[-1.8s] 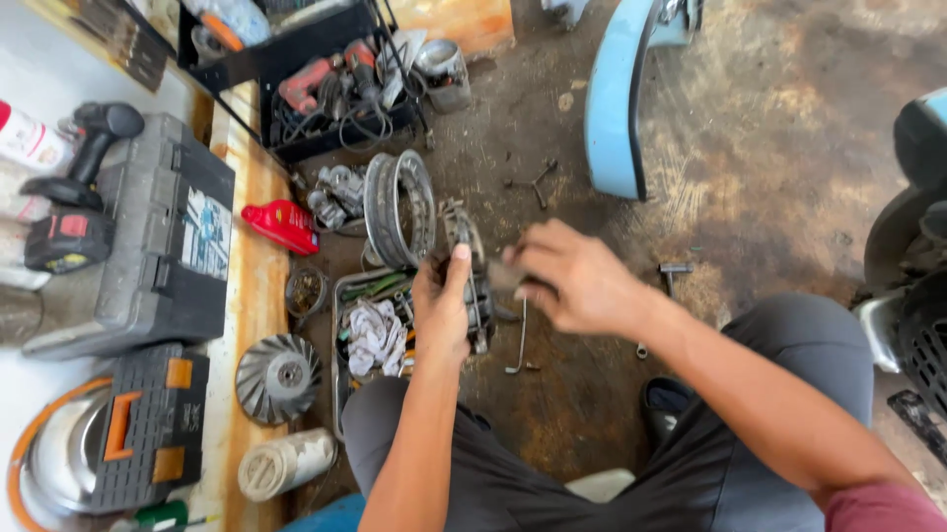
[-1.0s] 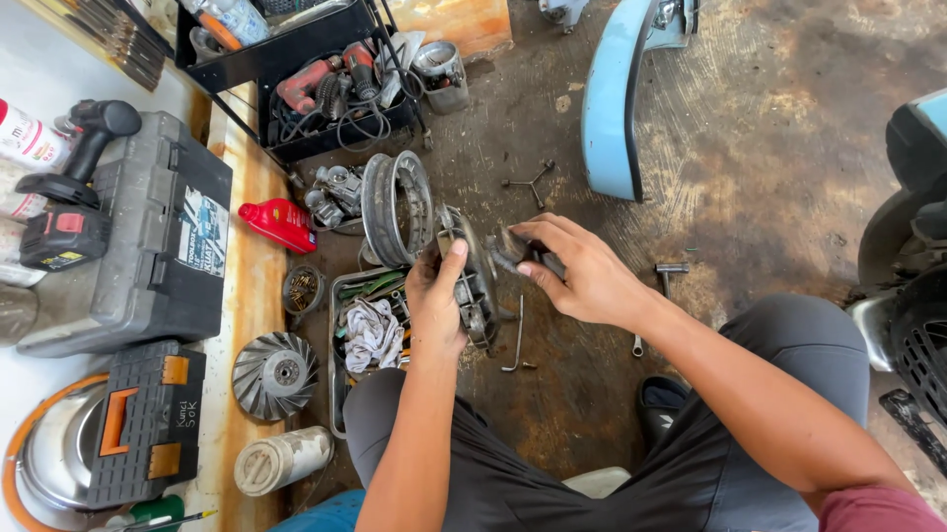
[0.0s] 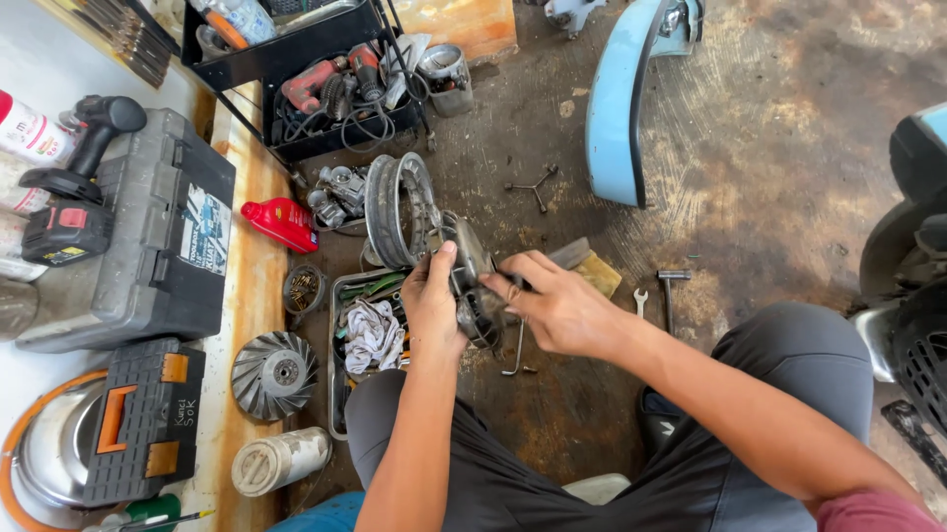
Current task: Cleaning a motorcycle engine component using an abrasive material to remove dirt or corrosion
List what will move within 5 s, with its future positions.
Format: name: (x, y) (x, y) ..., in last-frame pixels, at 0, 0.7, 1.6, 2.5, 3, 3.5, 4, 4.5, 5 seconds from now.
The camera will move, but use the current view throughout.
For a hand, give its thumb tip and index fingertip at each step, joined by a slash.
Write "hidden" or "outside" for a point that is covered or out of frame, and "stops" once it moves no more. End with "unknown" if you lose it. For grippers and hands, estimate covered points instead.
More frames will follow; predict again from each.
round finned metal engine cover: (471, 279) (461, 268) (454, 261) (456, 256) (460, 260) (462, 254) (479, 272) (478, 268) (486, 261)
folded strip of sandpaper: (518, 279) (502, 291) (487, 287) (508, 271) (495, 274) (500, 264) (506, 267) (505, 271) (556, 218)
left hand: (446, 251)/(448, 257) (449, 238)/(439, 237) (433, 245)/(430, 238) (426, 242)/(434, 245) (441, 233)/(464, 280) (441, 240)/(461, 241) (462, 239)/(485, 277) (461, 252)/(481, 267) (458, 256)/(474, 263)
right hand: (507, 300)/(489, 278) (505, 302)/(496, 283) (490, 314)/(484, 269) (511, 300)/(506, 254) (500, 298)/(494, 258) (506, 284)/(501, 247) (515, 285)/(507, 257) (510, 293)/(510, 260) (553, 223)/(560, 208)

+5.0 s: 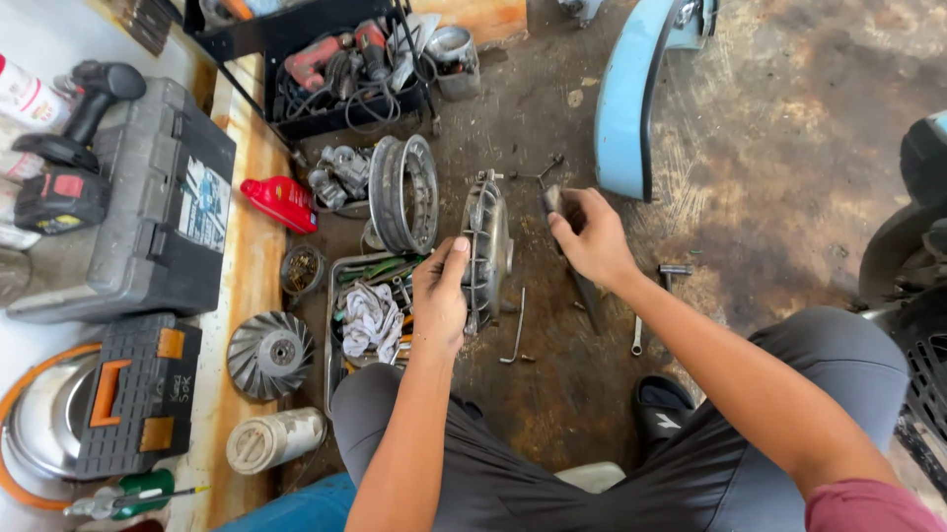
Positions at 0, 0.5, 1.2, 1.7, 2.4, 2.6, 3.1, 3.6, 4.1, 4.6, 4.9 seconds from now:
round finned metal engine cover: (487, 251) (457, 264) (479, 261) (487, 262) (473, 279) (480, 283) (484, 283) (480, 296) (475, 275) stops
folded strip of sandpaper: (558, 210) (571, 256) (514, 212) (530, 208) (521, 224) (510, 266) (512, 279) (510, 290) (504, 295) (512, 272) (511, 281)
left hand: (459, 246)/(475, 253) (445, 232)/(448, 232) (422, 216)/(436, 228) (446, 236)/(450, 230) (450, 234)/(448, 236) (462, 234)/(457, 238) (471, 238)/(461, 242) (472, 246)/(471, 251) (465, 243)/(464, 240) (466, 246)/(446, 234) (464, 244)/(445, 233)
right hand: (555, 215)/(562, 200) (569, 269)/(582, 252) (508, 224)/(514, 205) (524, 218)/(536, 206) (528, 238)/(517, 202) (522, 278)/(510, 241) (522, 290)/(510, 262) (516, 305)/(511, 279) (503, 318)/(508, 289) (514, 293)/(525, 269) (511, 307)/(523, 281)

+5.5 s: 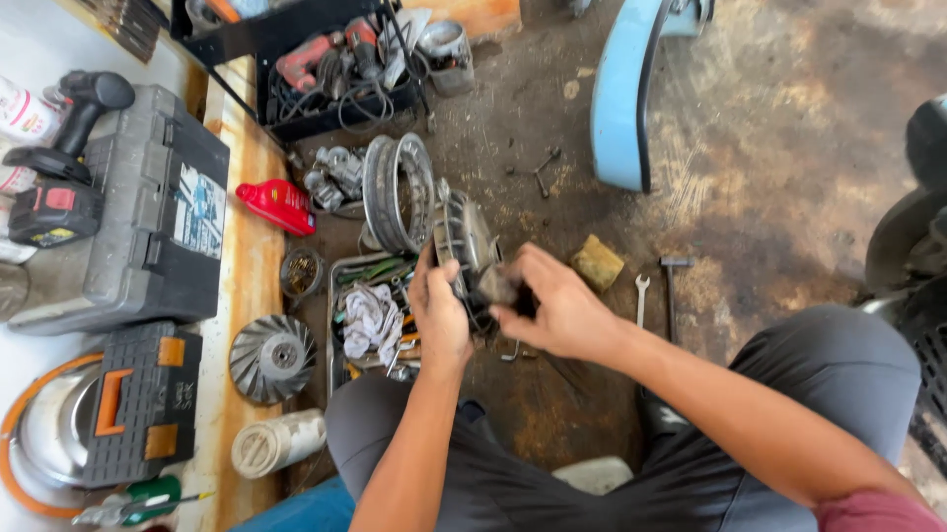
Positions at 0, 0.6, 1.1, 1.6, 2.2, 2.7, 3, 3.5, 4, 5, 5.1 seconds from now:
round finned metal engine cover: (468, 254) (466, 276) (473, 267) (472, 270) (477, 273) (477, 275) (469, 278) (471, 260) (471, 280) stops
folded strip of sandpaper: (500, 284) (498, 293) (501, 291) (531, 279) (564, 243) (559, 239) (552, 250) (518, 279) (503, 294) (544, 259) (534, 252)
left hand: (454, 263)/(443, 231) (438, 232)/(437, 234) (433, 231)/(432, 237) (425, 238)/(435, 243) (417, 227)/(444, 245) (418, 226)/(445, 245) (423, 225)/(449, 251) (471, 225)/(440, 239) (465, 235)/(466, 237) (446, 241)/(454, 245) (433, 238)/(450, 246)
right hand: (497, 315)/(508, 283) (500, 320)/(506, 289) (500, 318)/(507, 285) (500, 312)/(487, 288) (532, 271)/(518, 257) (520, 278)/(500, 270) (516, 287)/(495, 269) (506, 301)/(498, 278) (513, 303)/(512, 285) (546, 273)/(546, 256) (540, 264)/(536, 242)

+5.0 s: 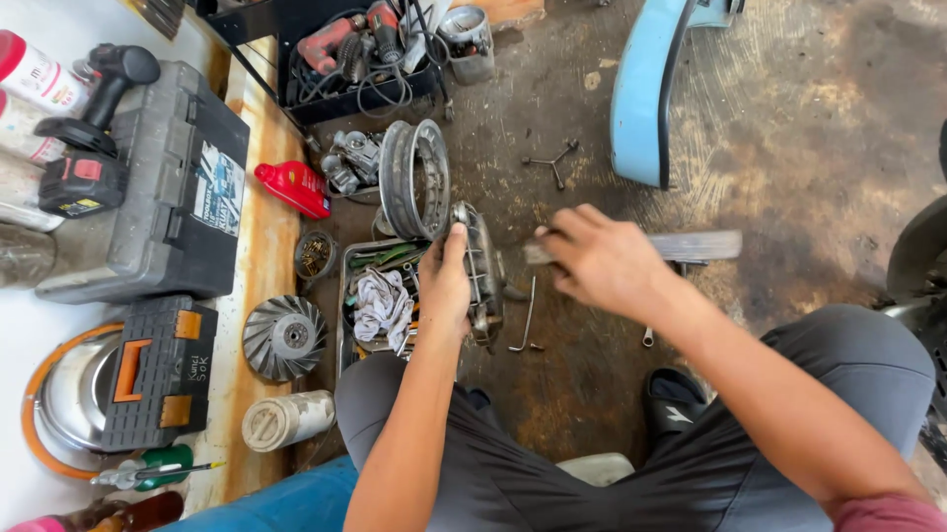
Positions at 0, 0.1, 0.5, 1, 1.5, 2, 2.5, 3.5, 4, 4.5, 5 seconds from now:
round finned metal engine cover: (479, 273) (477, 269) (486, 264) (478, 261) (479, 260) (477, 263) (480, 260) (466, 247) (463, 253) (469, 242) (474, 255)
folded strip of sandpaper: (555, 253) (547, 245) (532, 260) (520, 277) (525, 269) (516, 285) (524, 275) (507, 281) (527, 270) (510, 284) (514, 277)
left hand: (459, 231)/(466, 235) (446, 227)/(462, 236) (447, 225)/(460, 239) (466, 220)/(472, 220) (462, 219)/(474, 227) (462, 228)/(470, 232) (460, 226)/(465, 223) (447, 219)/(461, 251) (441, 220)/(460, 257) (437, 218)/(459, 244) (457, 220)/(470, 250)
right hand: (557, 266)/(558, 249) (552, 257)/(549, 235) (534, 275)/(523, 242) (516, 292)/(507, 277) (520, 287)/(515, 274) (509, 304)/(504, 289) (525, 288)/(516, 268) (515, 297)/(516, 275) (520, 280)/(519, 269) (511, 297)/(505, 276) (517, 284)/(510, 266)

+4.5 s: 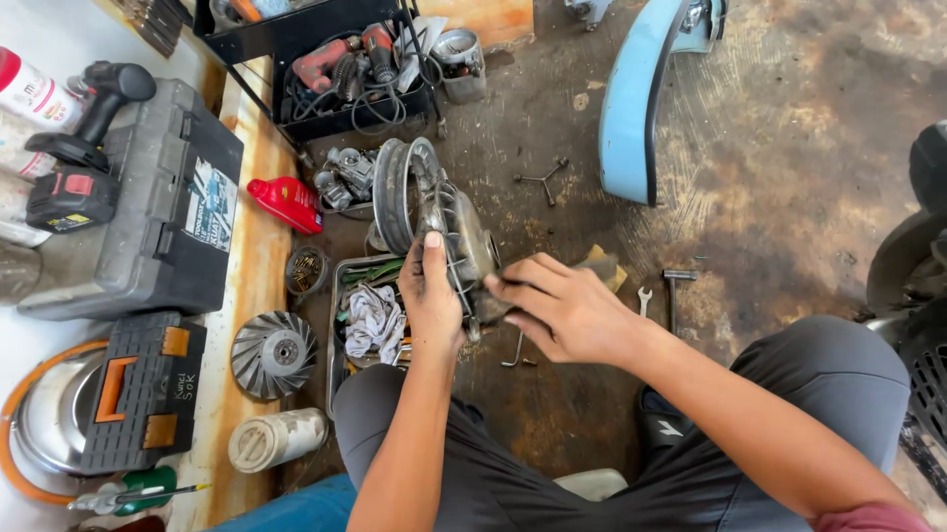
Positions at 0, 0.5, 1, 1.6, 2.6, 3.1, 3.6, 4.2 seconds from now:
round finned metal engine cover: (463, 257) (468, 270) (449, 240) (445, 234) (453, 221) (479, 236) (486, 254) (494, 260)
folded strip of sandpaper: (505, 299) (508, 292) (509, 288) (534, 265) (503, 293) (517, 274) (520, 271) (567, 211)
left hand: (432, 234)/(453, 259) (452, 236)/(465, 265) (433, 233)/(456, 260) (418, 254)/(443, 258) (434, 253)/(465, 264) (456, 251)/(483, 271) (462, 249)/(484, 270) (453, 254)/(478, 281)
right hand: (506, 312)/(499, 291) (512, 298)/(504, 281) (511, 308)/(509, 282) (539, 277)/(533, 251) (507, 312)/(503, 282) (517, 289)/(519, 265) (528, 286)/(526, 267) (565, 233)/(573, 199)

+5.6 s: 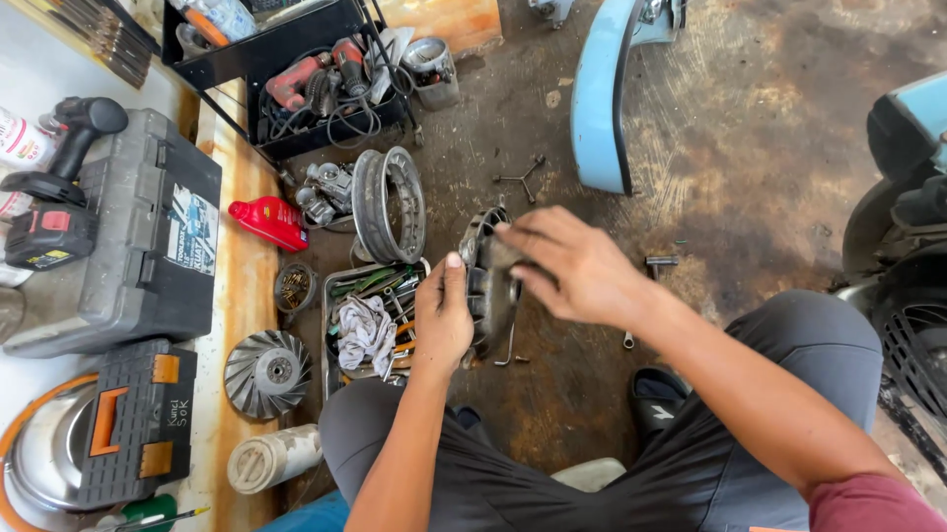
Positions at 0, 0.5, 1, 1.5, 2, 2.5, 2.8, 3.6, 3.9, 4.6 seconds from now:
round finned metal engine cover: (488, 282) (494, 276) (483, 270) (490, 278) (485, 282) (480, 287) (489, 283) (474, 273) (470, 262) (479, 263)
folded strip of sandpaper: (507, 256) (523, 217) (504, 245) (511, 243) (501, 244) (498, 240) (551, 192) (521, 232) (516, 233) (509, 252)
left hand: (452, 259)/(468, 259) (450, 265)/(476, 288) (469, 264)/(475, 283) (474, 277)/(476, 292) (471, 274)/(476, 291) (463, 265)/(472, 290) (453, 267)/(470, 298) (460, 273)/(466, 288) (468, 277)/(466, 287) (478, 284)/(475, 293)
right hand: (516, 264)/(504, 236) (532, 237)/(526, 206) (511, 272)/(507, 240) (520, 269)/(514, 236) (509, 271)/(505, 241) (506, 258)/(501, 230) (544, 217)/(552, 172) (530, 244)/(521, 222) (525, 244)/(513, 222) (514, 275)/(503, 231)

